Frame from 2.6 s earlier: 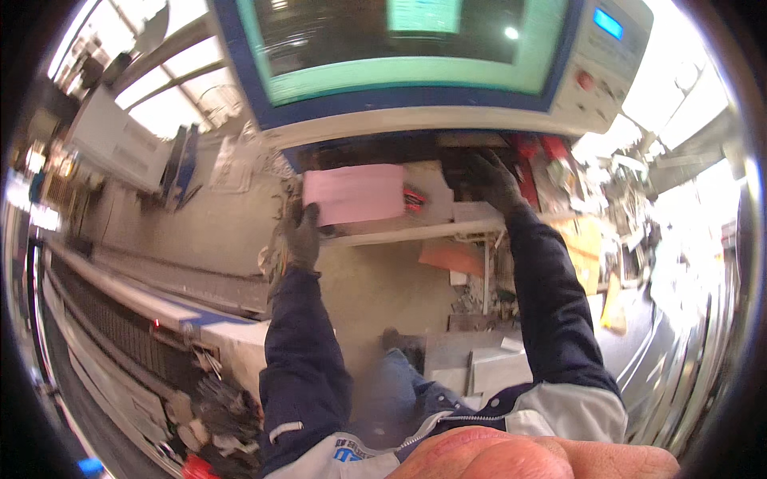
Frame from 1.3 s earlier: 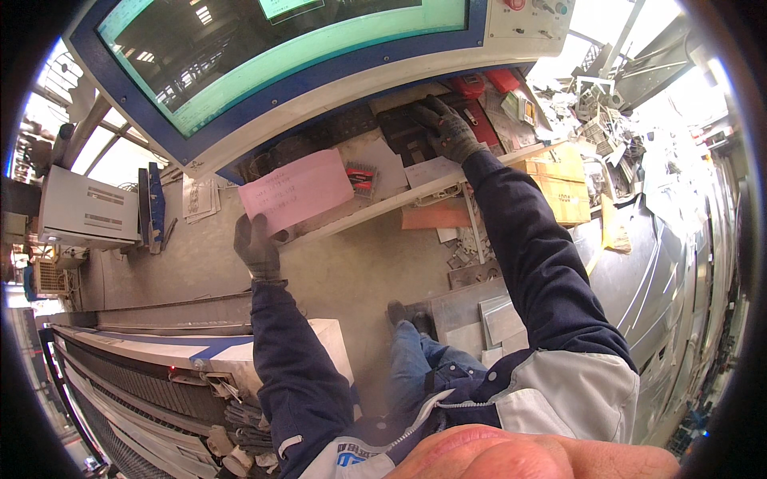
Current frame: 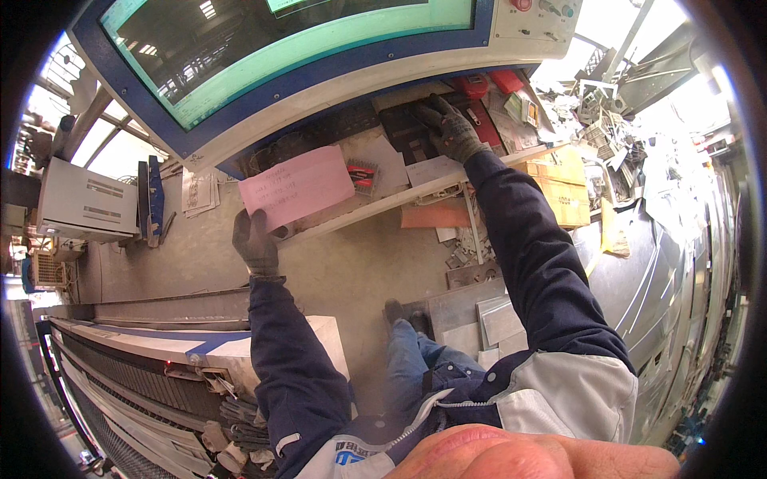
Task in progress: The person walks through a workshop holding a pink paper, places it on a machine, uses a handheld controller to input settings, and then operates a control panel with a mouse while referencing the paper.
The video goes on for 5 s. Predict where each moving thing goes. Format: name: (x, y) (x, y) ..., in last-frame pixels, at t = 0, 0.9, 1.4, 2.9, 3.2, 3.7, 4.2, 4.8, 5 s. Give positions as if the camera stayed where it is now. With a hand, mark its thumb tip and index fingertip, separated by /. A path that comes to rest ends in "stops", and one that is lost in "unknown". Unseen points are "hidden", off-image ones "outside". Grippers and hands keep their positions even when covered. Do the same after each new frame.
right hand: (431, 131)/(415, 106) (439, 127)/(427, 96) (441, 124)/(427, 99) (439, 121)/(430, 95) stops

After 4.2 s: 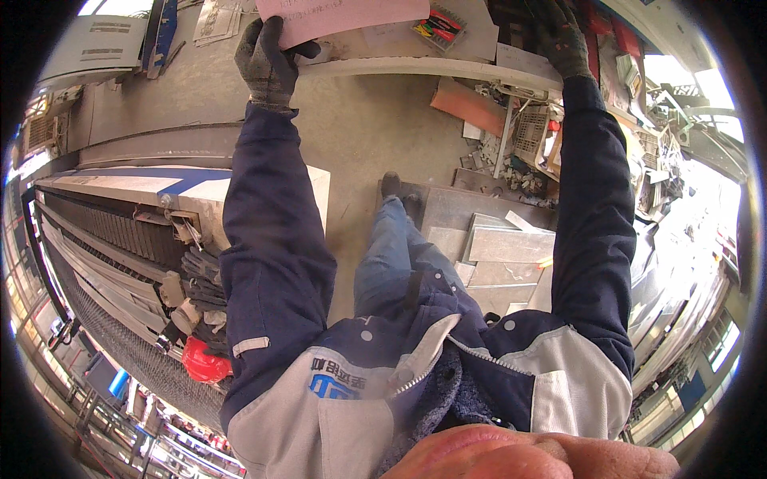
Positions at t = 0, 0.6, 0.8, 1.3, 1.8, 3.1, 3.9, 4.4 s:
right hand: (541, 23)/outside (543, 20)/outside (544, 20)/outside (537, 23)/outside (531, 26)/outside stops

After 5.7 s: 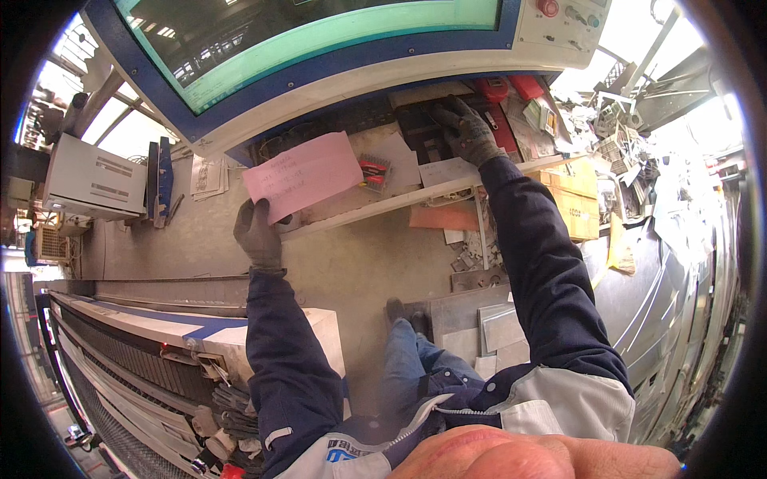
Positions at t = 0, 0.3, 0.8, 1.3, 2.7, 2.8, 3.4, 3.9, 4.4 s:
right hand: (442, 130)/(432, 107) (443, 131)/(434, 106) (443, 129)/(433, 108) (444, 129)/(435, 107) (445, 130)/(434, 106) (445, 130)/(434, 107) (449, 127)/(436, 109) (450, 122)/(436, 104) (457, 126)/(449, 102)

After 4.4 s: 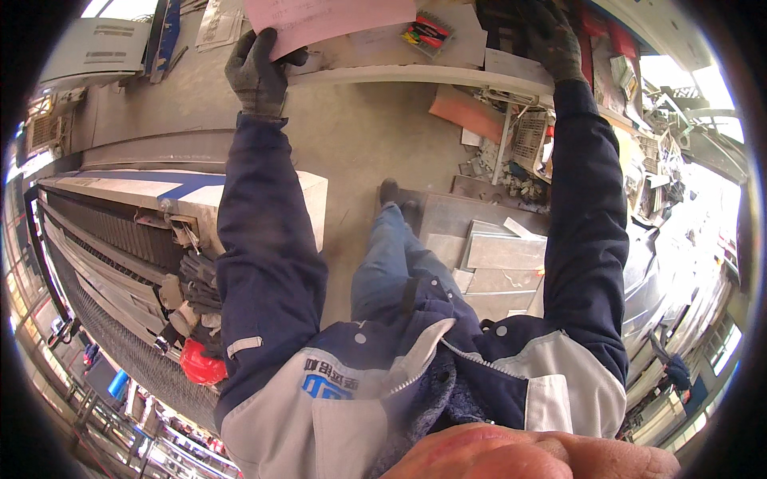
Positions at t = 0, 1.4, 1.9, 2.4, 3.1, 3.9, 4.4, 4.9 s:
right hand: (533, 32)/(534, 6) (522, 30)/(524, 3) (520, 30)/(517, 4) stops

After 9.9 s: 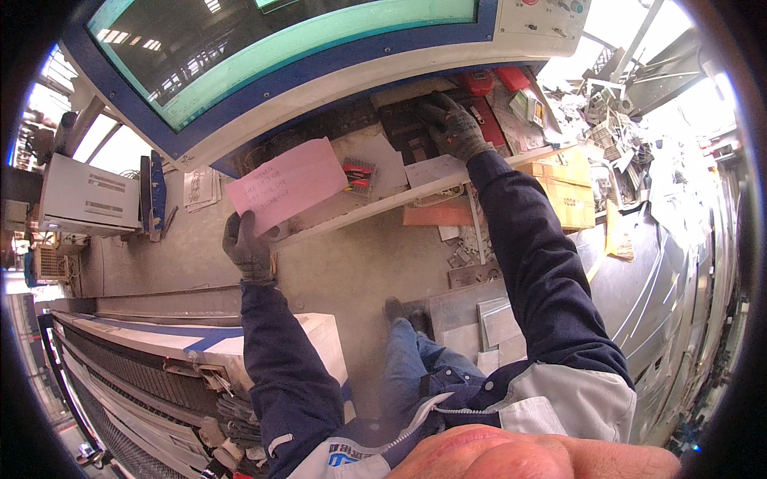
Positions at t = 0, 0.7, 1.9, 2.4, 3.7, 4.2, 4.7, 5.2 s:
right hand: (430, 127)/(419, 104) (429, 129)/(419, 99) (439, 130)/(436, 101) (427, 131)/(417, 104) (430, 125)/(424, 99) (420, 126)/(405, 106) (422, 126)/(408, 110) (425, 128)/(410, 112)

